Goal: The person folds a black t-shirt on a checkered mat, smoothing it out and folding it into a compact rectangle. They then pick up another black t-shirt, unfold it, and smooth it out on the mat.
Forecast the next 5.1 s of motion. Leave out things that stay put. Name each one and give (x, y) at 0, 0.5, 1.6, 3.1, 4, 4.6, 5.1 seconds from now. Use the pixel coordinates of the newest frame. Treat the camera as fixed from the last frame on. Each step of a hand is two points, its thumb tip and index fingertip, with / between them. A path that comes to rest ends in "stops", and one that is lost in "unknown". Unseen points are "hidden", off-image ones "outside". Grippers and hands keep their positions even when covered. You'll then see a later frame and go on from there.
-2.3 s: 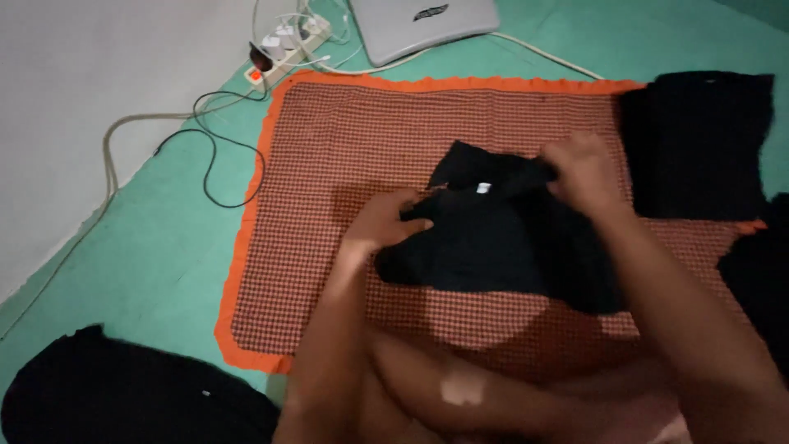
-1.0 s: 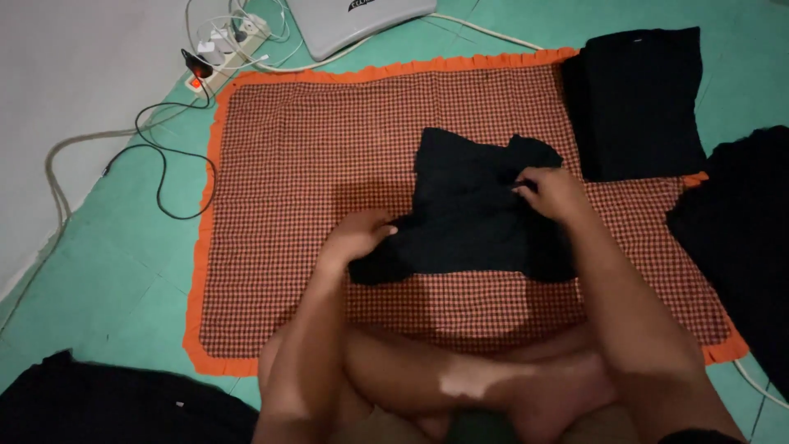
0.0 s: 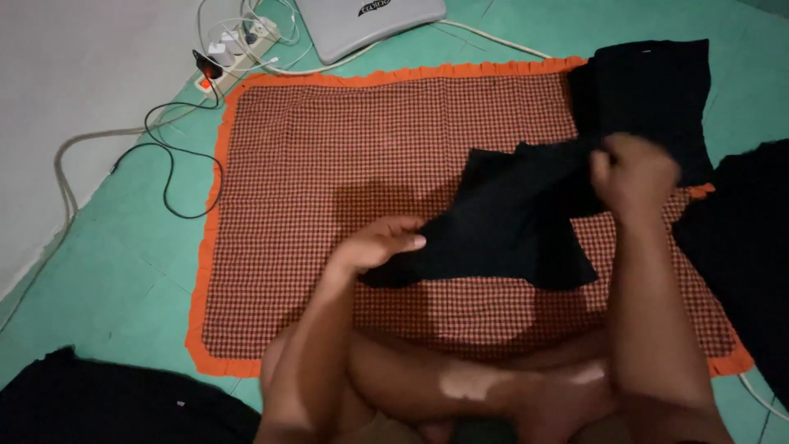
black t-shirt: (499, 222) (486, 229) (480, 231) (482, 232) (479, 231) (473, 227) (428, 208)
left hand: (423, 240)/(434, 241) (414, 243)/(412, 221) (409, 208)/(403, 206) (404, 208)/(404, 208) (393, 224)/(394, 224) (394, 226)/(391, 225) (340, 254)/(334, 249)
right hand: (600, 153)/(605, 141) (522, 211)/(524, 189) (513, 192)/(518, 188) (546, 184)/(555, 182) (528, 197)/(526, 188) (509, 160)/(508, 151) (387, 100)/(386, 94)

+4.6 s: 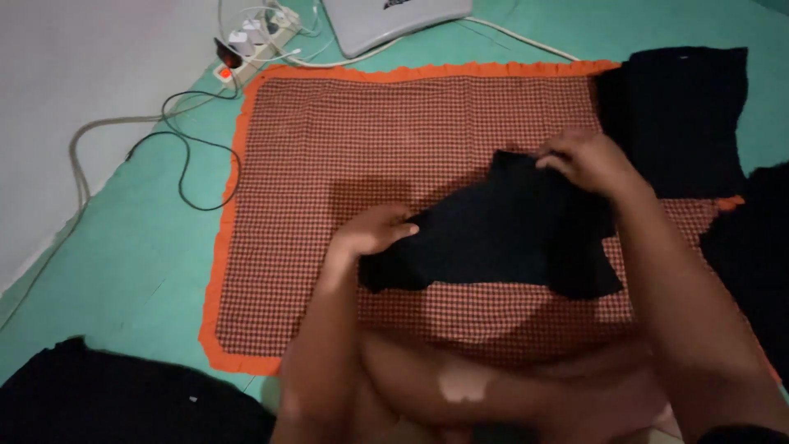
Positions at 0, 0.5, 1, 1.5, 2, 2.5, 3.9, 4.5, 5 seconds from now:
black t-shirt: (499, 232) (451, 210) (393, 198) (377, 200) (382, 203) (391, 197) (431, 194) (438, 205) (447, 213)
left hand: (418, 228)/(413, 226) (361, 254)/(354, 248) (306, 239)/(304, 235) (287, 242)/(292, 242) (288, 253)/(292, 254) (303, 249)/(300, 254) (293, 238)/(286, 248) (378, 217)/(365, 196) (416, 144)/(442, 130)
right hand: (539, 165)/(538, 155) (412, 98)/(410, 91) (311, 88)/(310, 84) (303, 126)/(304, 119) (308, 134)/(301, 114) (317, 133)/(309, 120) (396, 270)/(400, 260) (571, 213)/(585, 212) (564, 174)/(540, 140)

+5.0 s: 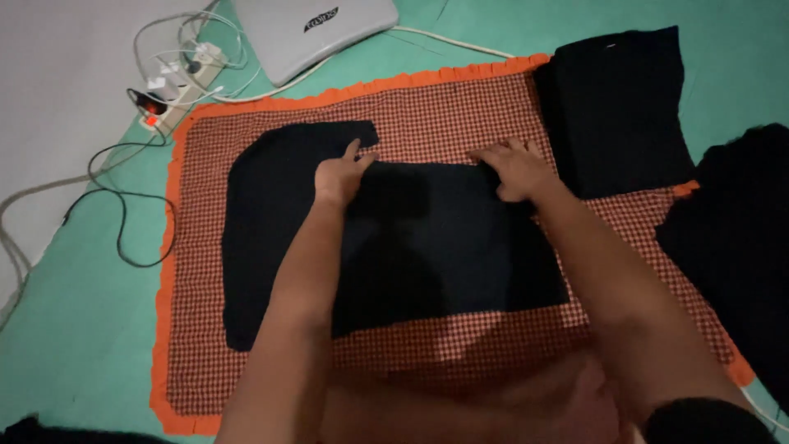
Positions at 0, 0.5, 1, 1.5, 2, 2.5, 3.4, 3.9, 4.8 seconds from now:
black t-shirt: (388, 241) (394, 221) (395, 211) (395, 216) (393, 225) (392, 222) (396, 212) (392, 211) (386, 203)
left hand: (348, 173)/(374, 155) (343, 154)/(349, 148) (336, 149)/(330, 146) (297, 157)/(306, 129) (306, 127)/(299, 122) (329, 144)/(323, 124) (278, 129)/(277, 99) (235, 137)/(232, 141) (441, 309)/(423, 270)
right hand: (501, 187)/(473, 153) (517, 130)/(521, 118) (512, 107)/(553, 65) (523, 102)/(539, 88) (528, 112)/(533, 102) (517, 109)/(523, 98) (511, 84)/(519, 73) (507, 93)/(518, 77) (532, 252)/(550, 247)

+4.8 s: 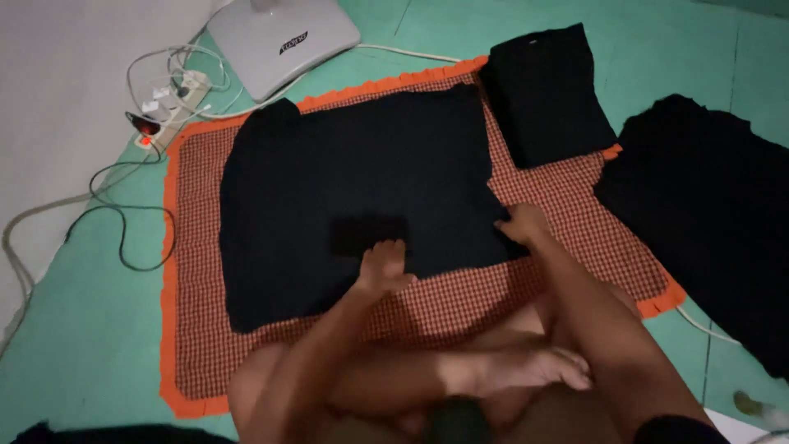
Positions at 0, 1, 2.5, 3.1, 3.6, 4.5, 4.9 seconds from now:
left hand: (421, 279)/(402, 250) (425, 282)/(415, 269) (391, 297)/(389, 299) (240, 284)/(213, 284) (237, 302)/(233, 305) (267, 292)/(255, 302) (270, 304)/(248, 305)
right hand: (494, 222)/(509, 218) (500, 238)/(504, 220) (532, 259)/(519, 249) (505, 212)/(522, 197) (521, 206)/(526, 210) (475, 235)/(489, 195) (475, 232)/(488, 194)

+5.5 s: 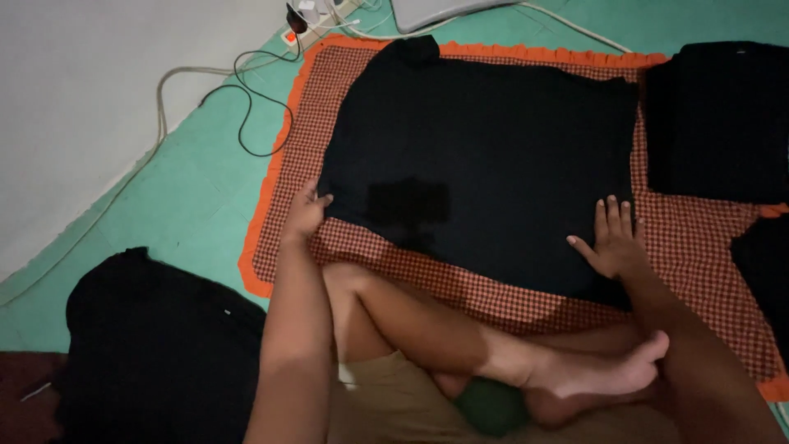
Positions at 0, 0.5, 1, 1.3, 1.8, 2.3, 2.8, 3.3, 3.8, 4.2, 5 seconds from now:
black t-shirt: (481, 166) (477, 168) (479, 165) (474, 163) (475, 162) (478, 165) (475, 167) (480, 170) (478, 165) (474, 168) (464, 172)
left hand: (332, 194)/(334, 173) (319, 247)/(311, 250) (347, 166)/(344, 144) (342, 156)/(332, 139) (466, 192)/(463, 155) (479, 263)/(466, 241) (452, 264)/(457, 254) (452, 260)/(447, 262) (457, 266)/(443, 262) (520, 255)/(523, 210) (582, 110)/(600, 92)
right hand: (571, 236)/(602, 202) (571, 236)/(602, 202) (540, 235)/(572, 192) (543, 239)/(575, 195) (513, 234)/(549, 188) (538, 251)/(557, 218) (539, 289)/(532, 268) (525, 294)/(527, 265) (547, 283)/(552, 276) (541, 258)/(569, 220) (551, 226)/(588, 189)

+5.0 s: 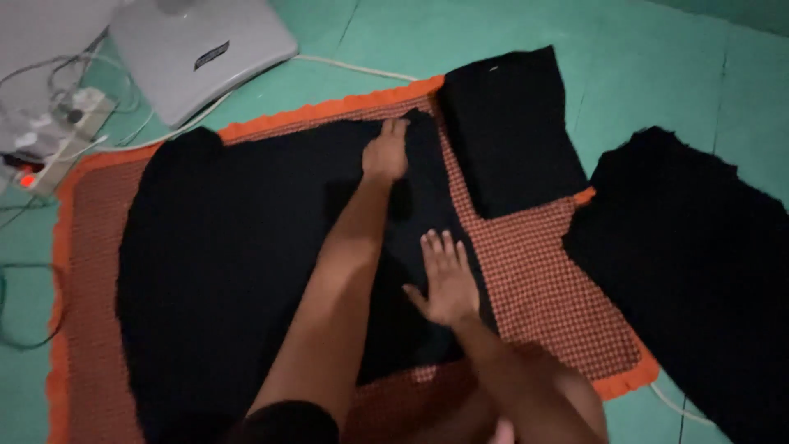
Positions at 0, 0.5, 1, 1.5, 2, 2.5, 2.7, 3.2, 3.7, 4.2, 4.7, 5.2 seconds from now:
black t-shirt: (296, 265) (297, 247) (303, 253) (304, 251) (303, 260) (305, 257) (314, 260) (308, 257) (305, 253) (292, 258) (297, 267) (299, 262)
left hand: (398, 147)/(407, 125) (417, 100)/(407, 97) (445, 174)/(426, 138) (454, 194)/(448, 159) (339, 203)/(310, 171) (341, 203)/(311, 167) (342, 202)/(309, 167) (342, 201)/(309, 168) (342, 202)/(311, 168) (353, 276)/(334, 236) (337, 322)/(316, 280) (322, 350)/(305, 304)
right hand: (405, 291)/(424, 239) (408, 283)/(428, 232) (408, 287)/(429, 234) (411, 278)/(436, 232) (410, 269)/(440, 224) (376, 156)/(384, 118) (399, 138)/(424, 106) (399, 157)/(416, 118) (421, 216)/(444, 175) (416, 261)/(438, 216) (360, 352)/(364, 284) (415, 352)/(425, 258)

